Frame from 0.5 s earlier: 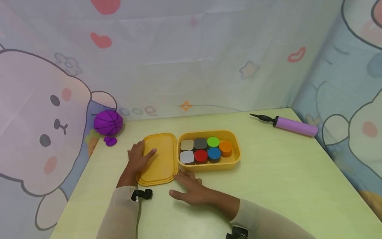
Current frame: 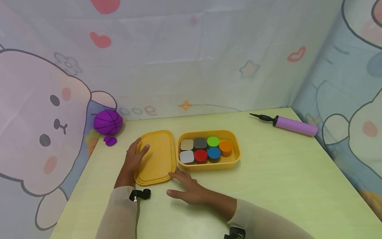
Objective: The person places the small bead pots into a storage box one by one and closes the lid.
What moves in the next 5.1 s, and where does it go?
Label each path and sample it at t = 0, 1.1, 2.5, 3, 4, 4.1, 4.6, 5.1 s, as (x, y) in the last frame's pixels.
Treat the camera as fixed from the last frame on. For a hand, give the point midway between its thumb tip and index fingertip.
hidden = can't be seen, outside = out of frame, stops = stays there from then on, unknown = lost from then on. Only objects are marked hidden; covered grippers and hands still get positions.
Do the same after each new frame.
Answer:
yellow plastic box lid: (156, 157) (163, 140) (194, 131) (206, 127) (207, 122) (207, 122) (207, 125) (209, 131)
left hand: (146, 140) (145, 129) (164, 122) (170, 121) (178, 122) (179, 125) (179, 129) (183, 137)
right hand: (168, 177) (177, 159) (213, 135) (230, 126) (231, 118) (230, 118) (228, 126) (228, 132)

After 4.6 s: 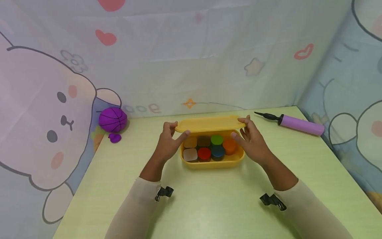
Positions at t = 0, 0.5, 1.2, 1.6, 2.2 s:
yellow plastic box lid: (211, 123) (212, 130) (212, 136) (213, 140) (213, 144)
left hand: (182, 127) (186, 135) (187, 139) (189, 144) (190, 148)
right hand: (232, 125) (232, 130) (232, 141) (231, 146) (232, 151)

